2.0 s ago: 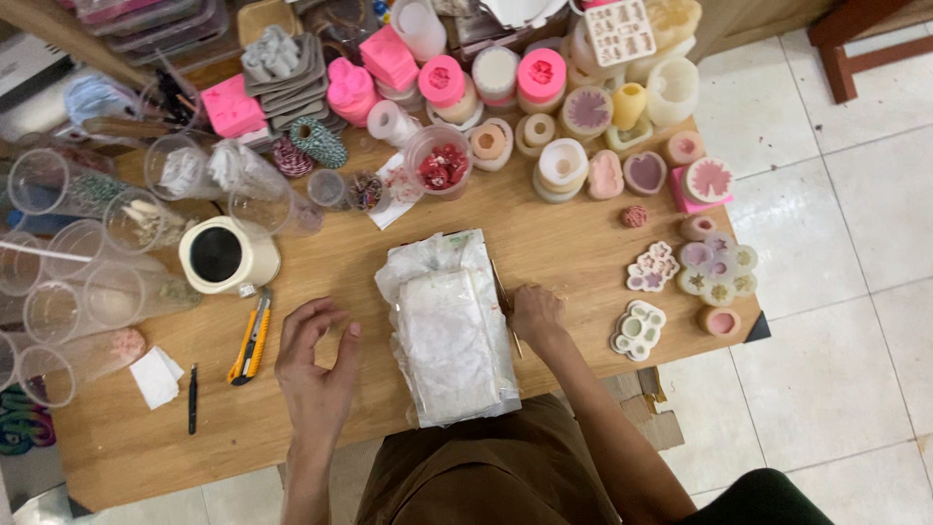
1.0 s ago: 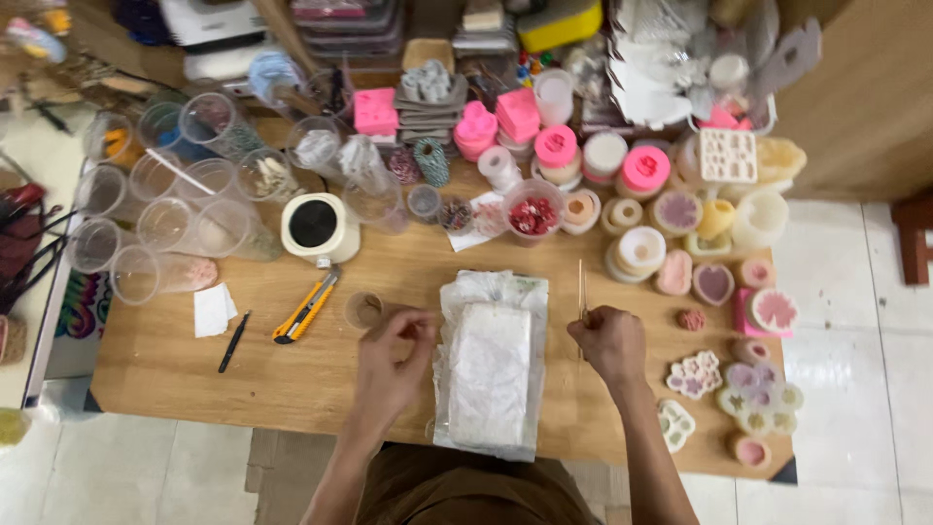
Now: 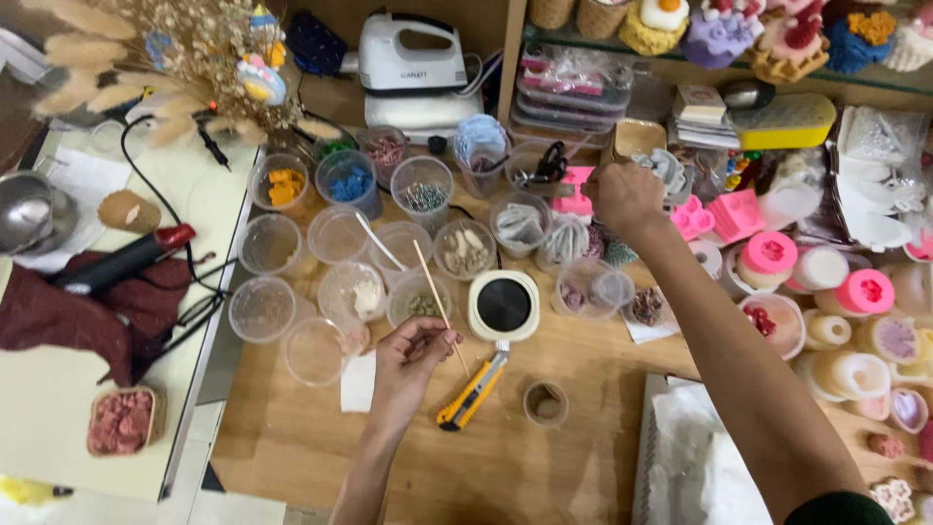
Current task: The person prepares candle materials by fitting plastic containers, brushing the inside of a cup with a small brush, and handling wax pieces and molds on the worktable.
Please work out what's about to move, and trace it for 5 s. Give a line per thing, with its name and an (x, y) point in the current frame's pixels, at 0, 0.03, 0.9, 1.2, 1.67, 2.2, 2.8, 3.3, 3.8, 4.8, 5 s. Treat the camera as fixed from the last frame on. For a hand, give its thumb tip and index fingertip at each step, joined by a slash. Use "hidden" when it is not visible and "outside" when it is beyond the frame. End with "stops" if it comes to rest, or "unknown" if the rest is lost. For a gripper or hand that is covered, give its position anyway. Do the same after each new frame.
yellow utility knife: (472, 391) (472, 391) (472, 391) (472, 391) (488, 378) (516, 369) (538, 308) (557, 123) (522, 118) (523, 79) (528, 98)
thin wooden stick: (440, 306) (434, 301) (546, 127) hidden hidden hidden hidden hidden hidden hidden hidden
left hand: (448, 336)/(448, 331) (445, 331)/(445, 326) (463, 217)/(447, 192) (454, 334)/(453, 331) (484, 420)/(467, 399) (520, 420)/(501, 409) (526, 372)/(485, 329) (459, 290)/(443, 261) (490, 155)/(487, 137) (520, 79)/(522, 53) (509, 100)/(525, 69)
right hand: (585, 187)/(593, 186) (582, 186)/(589, 185) (575, 114)/(572, 118) (545, 141)/(551, 123) (580, 336)/(574, 329) (519, 399)/(521, 402) (538, 315)/(537, 309) (542, 107)/(572, 114) (512, 76)/(529, 99) (543, 99)/(545, 91) (559, 110)/(559, 111)

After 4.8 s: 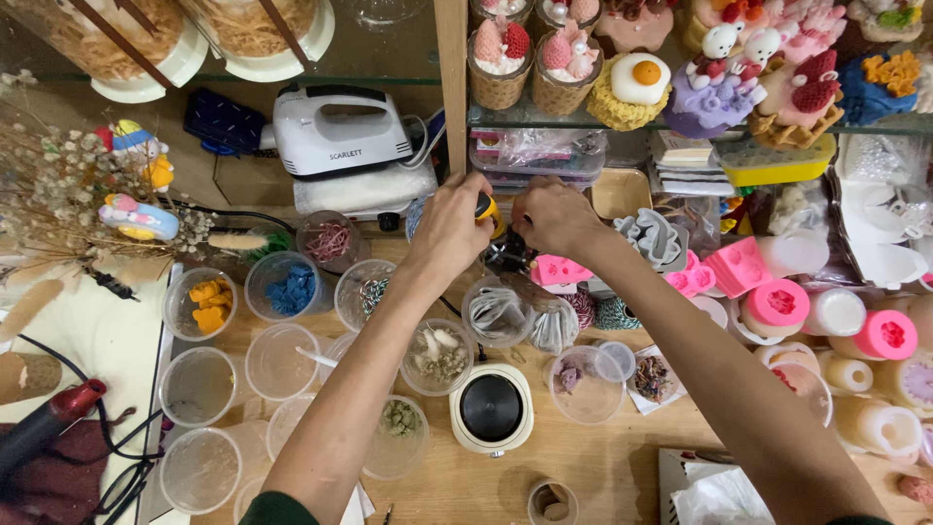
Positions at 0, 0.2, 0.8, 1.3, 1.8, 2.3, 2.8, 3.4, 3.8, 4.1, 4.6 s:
yellow utility knife: (487, 211) (493, 221) hidden hidden hidden hidden (498, 226) (473, 256) stops
clear cup with purple wax bits: (586, 384) (586, 384) (586, 384) (586, 384) (586, 384) (586, 384) (586, 384) (586, 384) (627, 456) (649, 505) outside
tiny bluish lidded cup: (614, 362) (614, 362) (614, 362) (614, 362) (614, 362) (614, 362) (614, 362) (614, 362) (614, 362) (614, 362) (596, 381)
clear cup holding scissors and tools: (509, 251) (509, 251) (504, 273) (506, 274) (512, 266) (509, 267) (514, 257) (498, 280) stops
left hand: (486, 224)/(484, 194) (474, 236)/(487, 198) (515, 247)/(507, 229) (518, 255)/(504, 222) (512, 255)/(496, 237) (514, 258)/(498, 242) (519, 246)/(504, 220) (551, 484)/(549, 467) (545, 441)/(542, 424) (538, 394)/(528, 383) (603, 414)/(606, 413)
right hand: (512, 232)/(512, 217) (532, 241)/(531, 240) (526, 226)/(516, 234) (522, 234)/(520, 224) (529, 239)/(517, 224) (510, 244)/(506, 235) (572, 230)/(566, 221) (655, 445)/(646, 423) (670, 495)/(673, 507) outside outside

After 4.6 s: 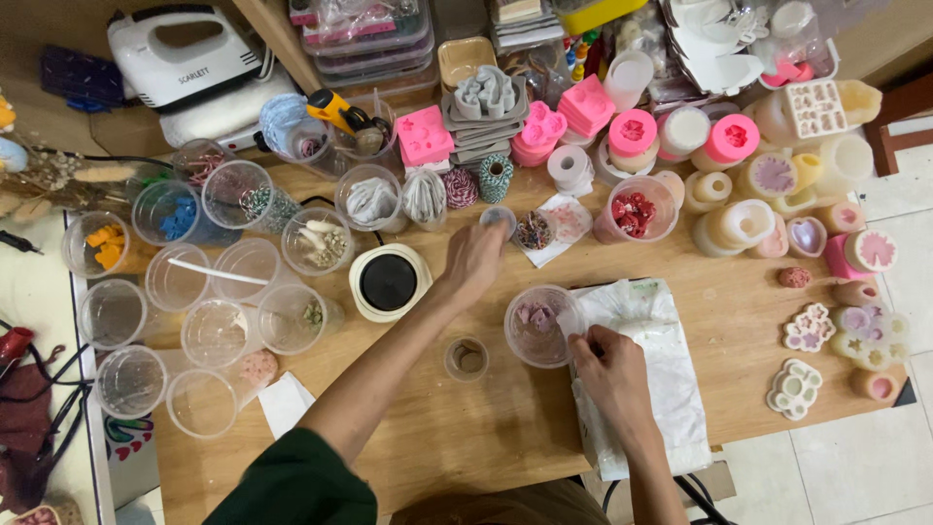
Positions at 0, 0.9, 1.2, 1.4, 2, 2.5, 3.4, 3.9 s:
small black brush: hidden hidden hidden hidden (544, 319) (556, 300) (550, 285) (515, 327)
clear cup with purple wax bits: (544, 324) (578, 331) (549, 326) (507, 304) (493, 293) (493, 293) (490, 300) (391, 361)
tiny cup of dark pins: (534, 230) (546, 211) (539, 207) stops
left hand: (495, 242)/(498, 241) (532, 224)/(545, 193) (539, 217)/(548, 177) (524, 229)/(518, 221) (533, 362)/(532, 351) (514, 385)/(507, 365) (461, 304)/(454, 284) (357, 380)/(350, 355)
right hand: (576, 336)/(584, 355) (605, 344)/(611, 365) (577, 338)/(580, 353) (531, 311)/(539, 323) (570, 262)/(531, 263) (544, 330)/(536, 324) (553, 281)/(560, 285) (528, 338)/(530, 336)

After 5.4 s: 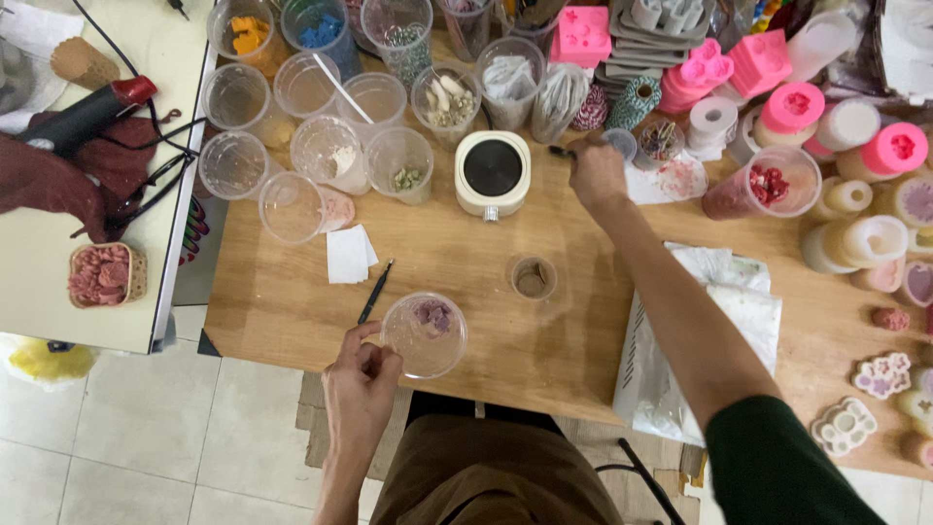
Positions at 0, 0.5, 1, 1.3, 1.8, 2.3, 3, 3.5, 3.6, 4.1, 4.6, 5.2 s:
small black brush: (564, 153) (575, 196) (586, 290) (587, 280) (558, 326) (544, 343) stops
clear cup with purple wax bits: (424, 334) (406, 322) (422, 309) (431, 301) (416, 289) (415, 278) stops
small clear container with brown wax: (532, 277) (532, 277) (532, 277) (532, 277) (532, 277) (508, 289) (480, 296) (462, 281) (474, 280) (484, 284) (507, 300) (499, 311)
left hand: (391, 355)/(379, 330) (374, 339)/(364, 311) (387, 322)/(381, 294) (395, 310)/(391, 284) (386, 299)/(378, 278) (392, 333)/(397, 312) (459, 267)/(500, 273) (434, 250)/(477, 249) (447, 246)/(490, 245) (456, 251)/(500, 247) (465, 274)/(514, 275) (477, 319)/(504, 288)
right hand: (578, 160)/(576, 149) (582, 209)/(577, 200) (592, 306)/(586, 291) (597, 308)/(589, 299) (552, 364)/(562, 334) (491, 321)/(527, 264) (616, 227)/(629, 213) (653, 186)/(677, 161) (643, 199)/(673, 163) (646, 198)/(678, 158) (482, 347)/(519, 306) (522, 338)/(544, 272)

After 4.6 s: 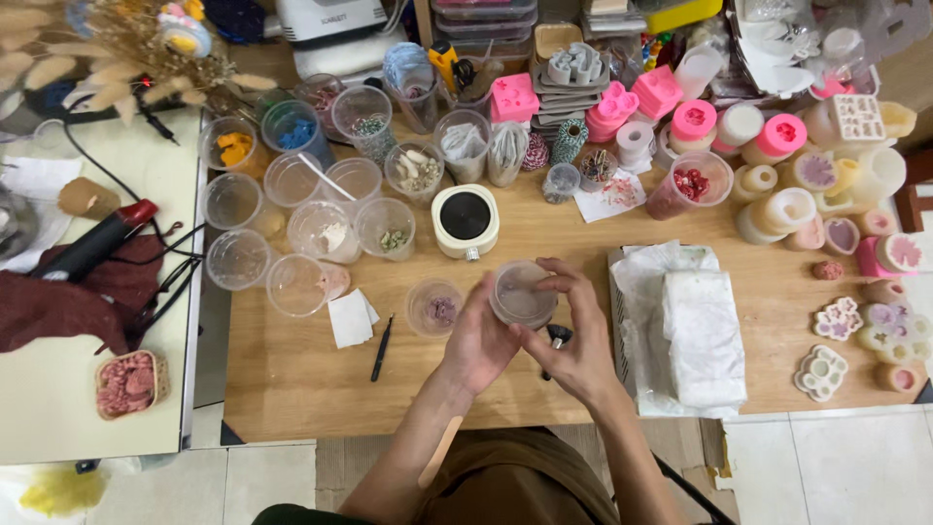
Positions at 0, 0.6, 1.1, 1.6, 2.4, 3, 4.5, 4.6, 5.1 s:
small clear container with brown wax: (523, 298) (519, 310) (448, 330) (366, 393) (437, 342) (514, 333) (538, 332) (537, 329) (523, 320)
round clear plastic lid: (523, 292) (519, 305) (446, 327) (364, 390) (435, 340) (514, 330) (538, 328) (537, 325) (523, 315)
left hand: (485, 274)/(525, 270) (504, 305)/(519, 280) (435, 334)/(441, 301) (350, 403)/(345, 364) (427, 351)/(414, 312) (487, 313)/(509, 319) (529, 317)/(538, 308) (526, 314)/(538, 310) (503, 301)/(525, 300)
right hand: (514, 329)/(538, 284) (546, 311)/(550, 256) (454, 362)/(452, 286) (378, 398)/(355, 346) (440, 311)/(419, 300) (526, 297)/(511, 283) (576, 311)/(563, 306) (577, 311)/(568, 290) (546, 333)/(554, 289)

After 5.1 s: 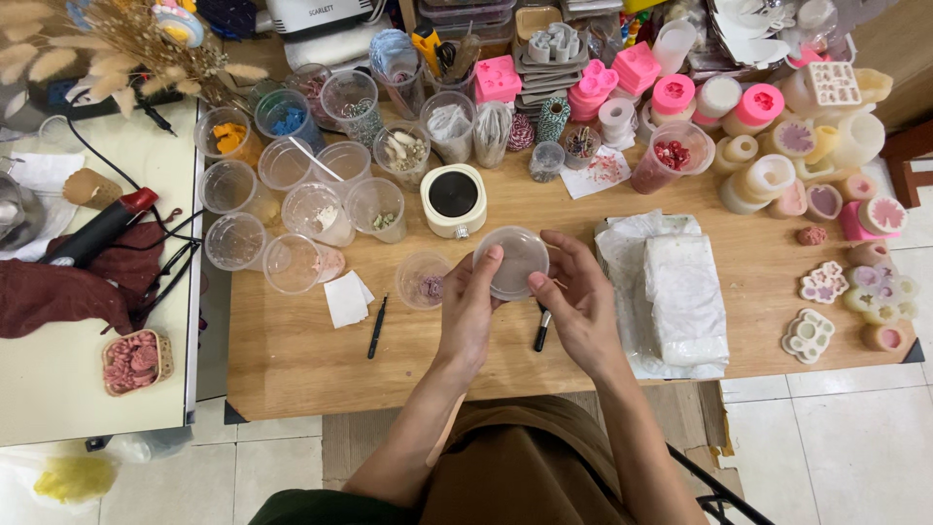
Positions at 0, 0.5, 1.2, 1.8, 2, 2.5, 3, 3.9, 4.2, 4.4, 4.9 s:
small clear container with brown wax: (510, 267) (513, 262) (522, 293) (511, 276) (507, 276) (509, 274) (519, 264) (534, 247) (528, 249) (522, 253) (526, 275)
round clear plastic lid: (510, 262) (513, 258) (522, 290) (511, 272) (507, 272) (509, 269) (519, 258) (534, 238) (528, 244) (522, 250) (526, 272)
left hand: (491, 248)/(512, 251) (496, 253)/(508, 250) (506, 258)/(527, 266) (490, 244)/(511, 252) (489, 240)/(504, 252) (491, 240)/(483, 238) (511, 228)/(516, 222) (542, 279)/(545, 253) (508, 248)/(507, 202) (515, 260)/(505, 205) (522, 286)/(514, 234)
right hand: (533, 276)/(539, 237) (535, 262)/(546, 243) (535, 264)/(529, 256) (533, 272)/(528, 258) (525, 272)/(526, 247) (503, 296)/(500, 248) (511, 304)/(520, 260) (534, 284)/(533, 237) (524, 291)/(532, 238) (528, 315)/(539, 237) (558, 261)/(554, 245)

